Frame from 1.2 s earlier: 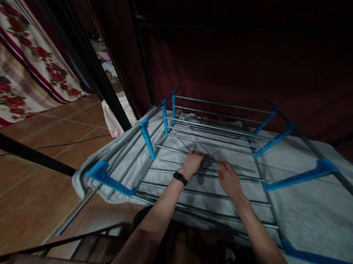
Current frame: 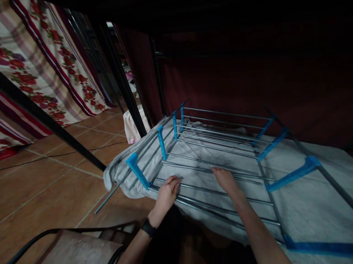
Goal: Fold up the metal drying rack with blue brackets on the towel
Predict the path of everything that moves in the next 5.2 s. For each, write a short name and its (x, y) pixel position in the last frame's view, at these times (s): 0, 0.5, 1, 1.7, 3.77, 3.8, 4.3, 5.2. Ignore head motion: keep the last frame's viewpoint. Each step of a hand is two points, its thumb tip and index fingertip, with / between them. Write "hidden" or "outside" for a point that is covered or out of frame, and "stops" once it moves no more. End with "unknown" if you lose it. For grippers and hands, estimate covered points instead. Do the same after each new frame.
silver metal rod: (213, 166) (204, 165) (215, 161) (219, 153) (214, 147) (214, 147) (214, 147) (221, 144)
left hand: (178, 184)/(183, 182) (164, 152)/(163, 150) (176, 139)/(175, 140) (167, 138)/(164, 140) (311, 177)/(306, 170) (313, 180)/(307, 174) (312, 179)/(306, 174) (311, 170)/(304, 168)
right hand: (218, 173)/(212, 171) (210, 171)/(205, 166) (213, 164)/(209, 158) (214, 154)/(209, 148) (208, 151)/(206, 145) (207, 151)/(206, 145) (207, 158)/(204, 150) (305, 176)/(309, 168)

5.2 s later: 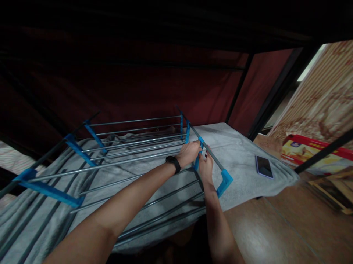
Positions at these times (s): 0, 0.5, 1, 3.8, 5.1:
silver metal rod: (134, 159) (133, 158) (130, 160) (123, 162) (123, 162)
silver metal rod: (138, 177) (138, 177) (138, 177) (138, 177) (145, 175)
right hand: (201, 155)/(203, 148) (197, 152)/(196, 146) (197, 152)/(196, 146) (198, 159)/(196, 154) (198, 156)/(198, 148)

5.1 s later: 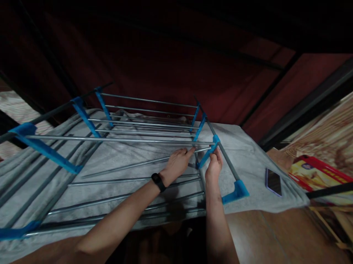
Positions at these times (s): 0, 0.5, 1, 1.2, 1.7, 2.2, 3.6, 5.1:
silver metal rod: (153, 161) (149, 158) (147, 158) (148, 158) (144, 158) (134, 151) (150, 158) (125, 158)
left hand: (185, 158)/(195, 149) (184, 158)/(194, 151) (184, 158)/(194, 151) (184, 158)/(194, 152) (184, 158)/(194, 152) (187, 156)/(196, 151) (184, 156)/(186, 151) unknown
right hand: (212, 154)/(213, 146) (211, 155)/(209, 147) (211, 155)/(209, 148) (211, 155)/(209, 148) (211, 155)/(208, 149) (211, 155)/(209, 149) (190, 159)/(189, 150) (44, 162)/(58, 157)

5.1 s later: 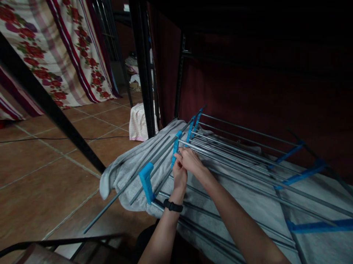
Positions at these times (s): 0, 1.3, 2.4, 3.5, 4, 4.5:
right hand: (176, 154)/(178, 153) (179, 152)/(179, 155) (178, 152)/(178, 146) (203, 182)/(196, 178) (205, 178)/(196, 168) (203, 178)/(195, 168)

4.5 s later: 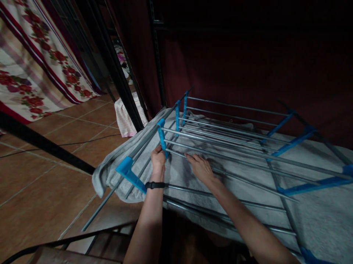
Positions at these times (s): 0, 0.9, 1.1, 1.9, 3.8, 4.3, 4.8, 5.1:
silver metal rod: (222, 172) (223, 169) (211, 164) (218, 161) (222, 161) (221, 161) (220, 161) (217, 160)
right hand: (194, 163)/(185, 155) (193, 160)/(184, 154) (193, 159)/(184, 153) (317, 197)/(313, 190) (317, 186)/(299, 176) unknown

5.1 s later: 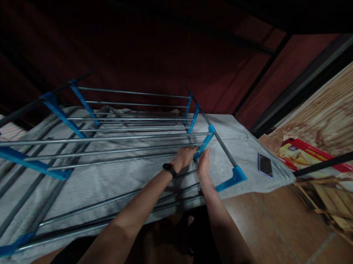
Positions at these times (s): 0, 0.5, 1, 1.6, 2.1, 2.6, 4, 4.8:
silver metal rod: (130, 158) (132, 160) (140, 163) stops
silver metal rod: (131, 194) (131, 194) (142, 192) (150, 184) (154, 173) (155, 169) stops
left hand: (196, 154)/(198, 151) (192, 156)/(191, 156) (175, 176)/(180, 166) (136, 195)/(141, 192) (138, 182)/(142, 180) (138, 178)/(143, 174) (135, 175)/(140, 173) (134, 174)/(139, 172)
right hand: (209, 150)/(200, 146) (206, 151)/(198, 147) (202, 155)/(202, 151) (155, 187)/(152, 185) (155, 178)/(152, 176) (154, 174)/(151, 173) (153, 172)/(149, 171) (152, 171)/(148, 169)

